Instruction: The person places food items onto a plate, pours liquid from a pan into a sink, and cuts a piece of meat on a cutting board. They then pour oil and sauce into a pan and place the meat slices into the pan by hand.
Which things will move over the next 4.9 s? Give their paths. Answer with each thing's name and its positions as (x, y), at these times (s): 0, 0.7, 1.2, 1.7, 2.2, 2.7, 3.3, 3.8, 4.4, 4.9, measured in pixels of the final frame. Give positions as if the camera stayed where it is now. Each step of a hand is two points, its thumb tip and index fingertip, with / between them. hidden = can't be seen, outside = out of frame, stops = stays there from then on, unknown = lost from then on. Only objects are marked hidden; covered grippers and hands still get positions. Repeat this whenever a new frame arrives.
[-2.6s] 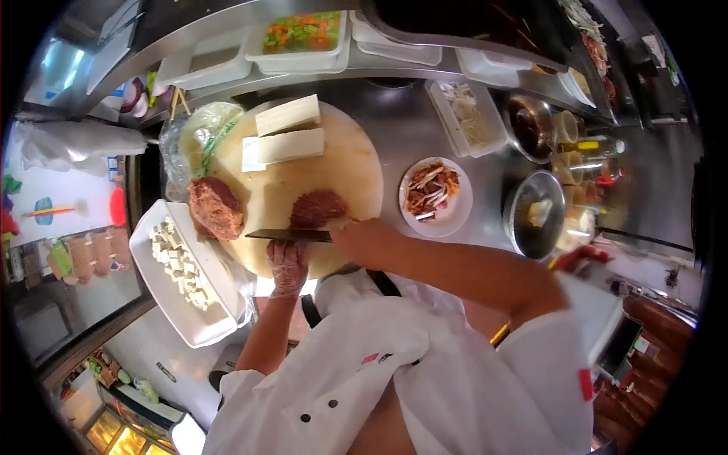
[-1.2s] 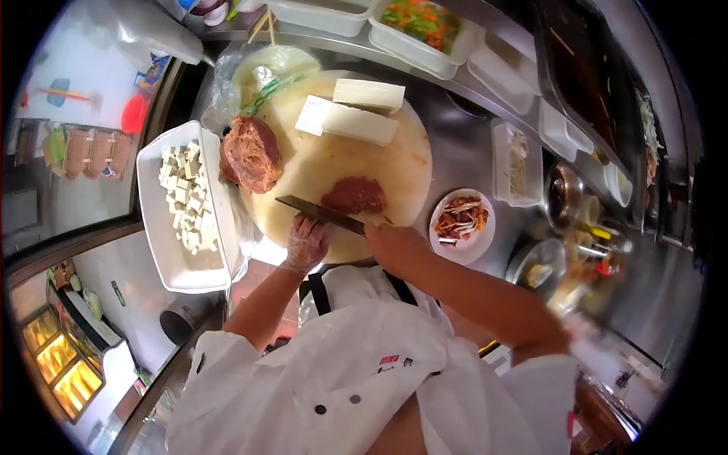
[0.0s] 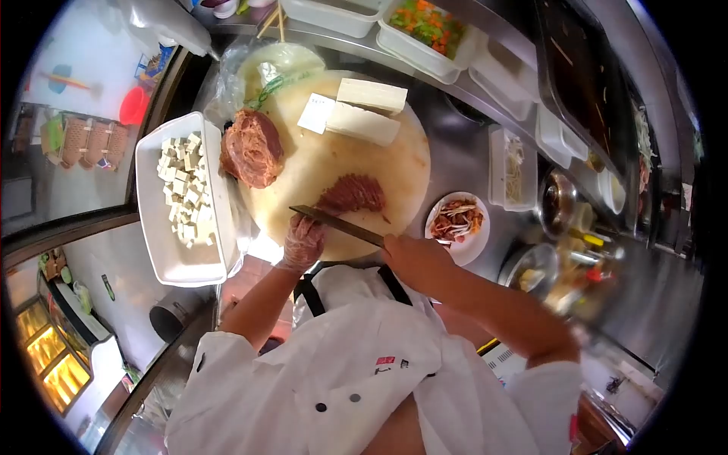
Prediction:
cleaver with wooden handle: (337, 224) (334, 224) (317, 210) (308, 209) (326, 223) (310, 203) (430, 227) (423, 225) (394, 218) (381, 214)
small end piece of meat: (308, 223) (306, 223) (311, 221) (308, 220) (304, 224) (309, 220) (246, 144) hidden hidden hidden
left hand: (319, 232)/(327, 220) (316, 233)/(325, 221) (318, 232)/(328, 220) (318, 230)/(325, 221) (315, 232)/(319, 221) (319, 231)/(320, 218) (265, 155)/(235, 137) (332, 206)/(324, 180) (334, 223)/(320, 190) (305, 257)/(296, 234)
right hand: (387, 255)/(396, 248) (385, 252)/(392, 248) (364, 235)/(369, 229) (355, 234)/(358, 227) (378, 253)/(383, 248) (354, 232)/(360, 228) (433, 267)/(432, 274) (423, 269)/(428, 270) (396, 267)/(401, 268) (377, 253)/(375, 258)

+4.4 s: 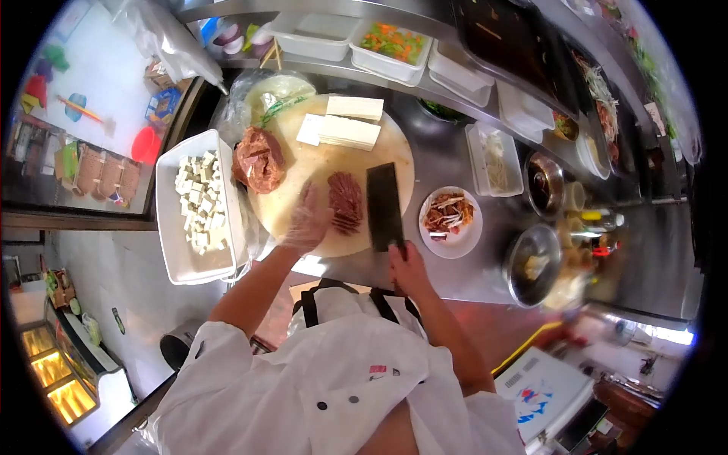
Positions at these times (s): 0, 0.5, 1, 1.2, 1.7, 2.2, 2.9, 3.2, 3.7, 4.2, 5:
cleaver with wooden handle: (384, 206) (374, 207) (363, 207) stops
large steel mixing bowl: (533, 264) (533, 264) (533, 264) (533, 264) (533, 264) (533, 266) (527, 263) (541, 269) (550, 276) stops
sauce-stained clear plastic glove: (533, 265) (533, 265) (533, 265) (533, 265) (534, 266) (508, 259) (492, 252) (510, 266) (521, 276) stops
small metal sauce spoon: hidden hidden hidden hidden (582, 271) (582, 271) (582, 271) (581, 266) (587, 274) (599, 285) (599, 280)
left hand: (332, 214)/(317, 185) (307, 247)/(299, 225) (358, 251)/(359, 231) (425, 274)/(429, 264) (555, 285)/(548, 276) (536, 267)/(530, 264) (513, 263)/(511, 262) (537, 283)/(532, 278) (549, 294)/(544, 291) stops
right hand: (391, 248)/(396, 250) (373, 242)/(373, 249) (388, 265)/(396, 264) (469, 287)/(467, 286) (552, 336)/(548, 335) (566, 335)/(560, 335) (588, 293)/(584, 294) (582, 265)/(581, 263) (590, 275)/(588, 274) (604, 288)/(602, 287) (597, 286)/(597, 283)

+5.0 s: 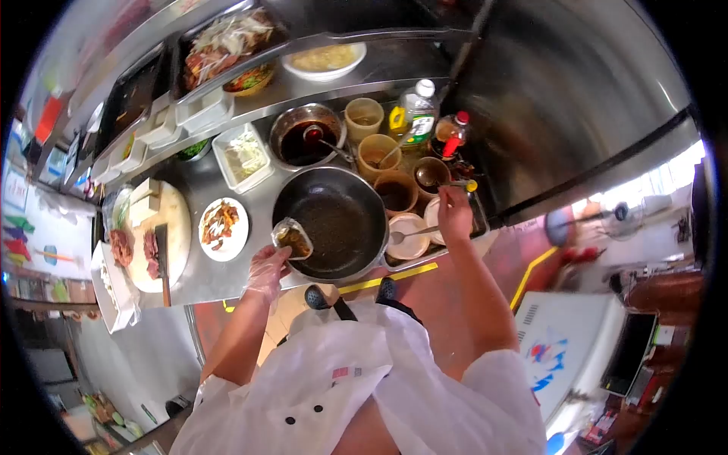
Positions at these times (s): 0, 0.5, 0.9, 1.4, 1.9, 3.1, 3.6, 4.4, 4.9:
large steel mixing bowl: (330, 224) (329, 222) (329, 224) (328, 221) (317, 213) (278, 212) (299, 200) (311, 206) (288, 203)
sauce-stained clear plastic glove: (292, 239) (291, 238) (293, 238) (293, 236) (279, 236) (248, 248) (270, 233) (285, 231) (261, 235)
small metal sauce spoon: (437, 183) (442, 183) (441, 182) (364, 240) (406, 200) (421, 177) stops
oil bottle with white cap and green label: (415, 114) (415, 114) (415, 114) (415, 114) (415, 114) (421, 84) (401, 135) (411, 146) (415, 66)
left hand: (288, 248)/(289, 248) (287, 247)/(286, 247) (287, 247)/(287, 247) (286, 244)/(287, 245) (274, 245)/(274, 244) (242, 259)/(241, 258) (258, 247)/(257, 244) (272, 245)/(273, 244) (254, 245)/(253, 244)
right hand: (444, 194)/(444, 190) (455, 183)/(456, 183) (458, 183)/(458, 185) (386, 242)/(385, 240) (417, 202)/(426, 193) (434, 82)/(426, 85) (360, 181)/(371, 165) (473, 130)/(454, 141) (426, 77)/(418, 76)

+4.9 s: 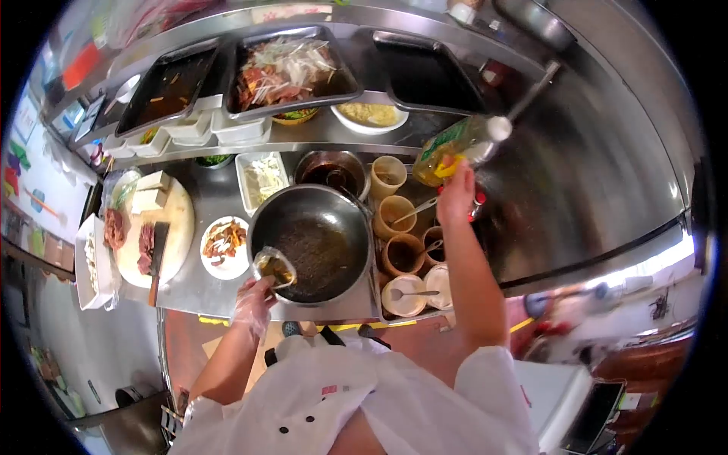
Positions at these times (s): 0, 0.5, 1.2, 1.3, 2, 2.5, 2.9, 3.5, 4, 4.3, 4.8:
large steel mixing bowl: (309, 245) (289, 253) (352, 238) (352, 242) (344, 241) (318, 253) (331, 257) (306, 285) (363, 331) (433, 436) outside
sauce-stained clear plastic glove: (274, 267) (259, 281) (313, 264) (314, 270) (310, 266) (287, 269) (295, 278) (274, 322) (314, 342) (401, 432) outside
oil bottle with white cap and green label: (457, 149) (432, 181) (434, 186) (434, 186) (434, 186) (434, 186) (434, 186) (434, 186) (434, 186) (434, 186) hidden
dark sauce bottle with red cap: (474, 202) (474, 202) (472, 208) (468, 206) (446, 234) (397, 263) (497, 199) (463, 211) (462, 223) (462, 223) hidden
left hand: (271, 278)/(268, 276) (256, 290)/(250, 287) (310, 275)/(303, 271) (311, 280)/(305, 276) (305, 280)/(306, 277) (282, 280)/(285, 277) (291, 290)/(291, 286) (274, 335)/(271, 327) (304, 355)/(305, 346) (391, 437)/(393, 428) outside
right hand: (465, 162)/(457, 158) (417, 181)/(418, 185) (467, 206)/(461, 207) (470, 206)/(463, 206) (412, 246)/(433, 242) (438, 229)/(431, 246) (543, 207)/(525, 203) (473, 209)/(458, 205) (420, 403)/(417, 399) outside outside

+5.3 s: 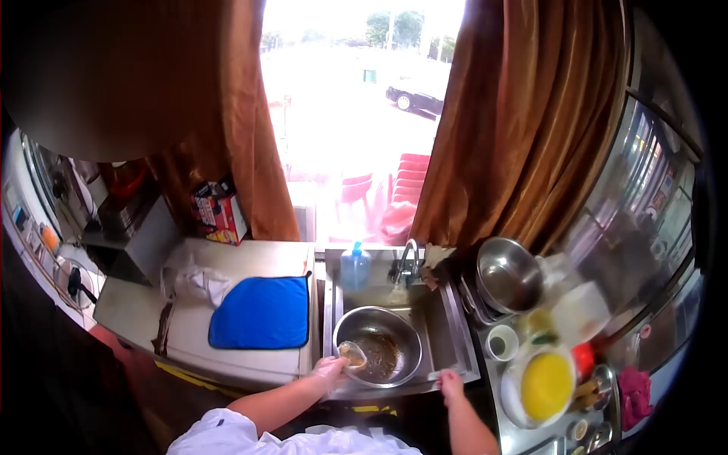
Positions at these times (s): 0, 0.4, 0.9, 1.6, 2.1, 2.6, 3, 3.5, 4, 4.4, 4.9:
large steel mixing bowl: (377, 347) (387, 315) (394, 302) (390, 327) (386, 339) (365, 409) outside hidden hidden hidden hidden
sauce-stained clear plastic glove: (353, 356) (367, 329) (375, 318) (372, 348) (366, 362) (362, 443) outside hidden hidden hidden hidden
left hand: (348, 360)/(348, 362) (364, 335)/(360, 337) (374, 323)/(370, 326) (367, 350)/(369, 350) (363, 372)/(360, 371) (362, 450)/(354, 440) outside unknown
right hand: (441, 371)/(439, 373) (411, 275)/(418, 269) (403, 270)/(402, 271) (456, 370)/(453, 371) (455, 409)/(451, 409) (441, 437)/(438, 440) outside outside unknown

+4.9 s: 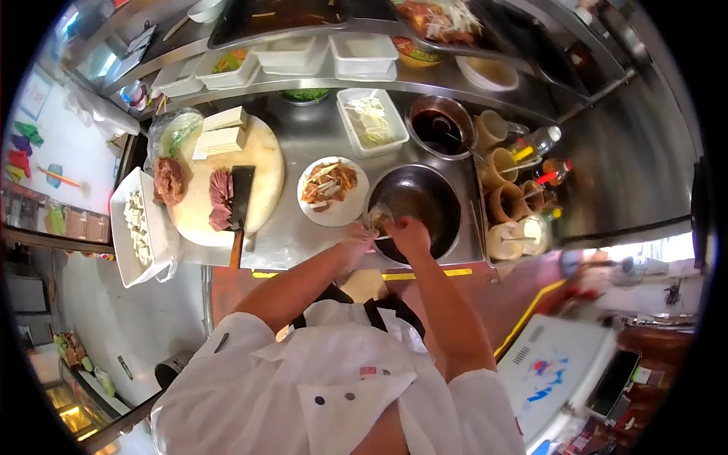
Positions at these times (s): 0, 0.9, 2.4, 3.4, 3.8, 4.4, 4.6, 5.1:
pile of meat slices: (221, 199) (221, 199) (221, 199) (221, 199) (221, 199) (216, 187) (219, 188) (224, 214)
sauce-stained clear plastic glove: (379, 218) (411, 216) (430, 213) (437, 215) (440, 224) hidden hidden hidden
left hand: (376, 236)/(374, 232) (399, 215)/(391, 217) (418, 236)/(418, 233) (428, 252)/(426, 247) (425, 252)/(421, 244) (231, 190)/(210, 172) (226, 183)/(213, 169) (207, 181)/(205, 171)
right hand: (389, 223)/(401, 226) (424, 227)/(428, 226) (438, 204)/(421, 199) (451, 197)/(422, 191) (451, 201)/(435, 202) (447, 206)/(429, 205) (451, 214)/(434, 212) (438, 212)/(421, 211)

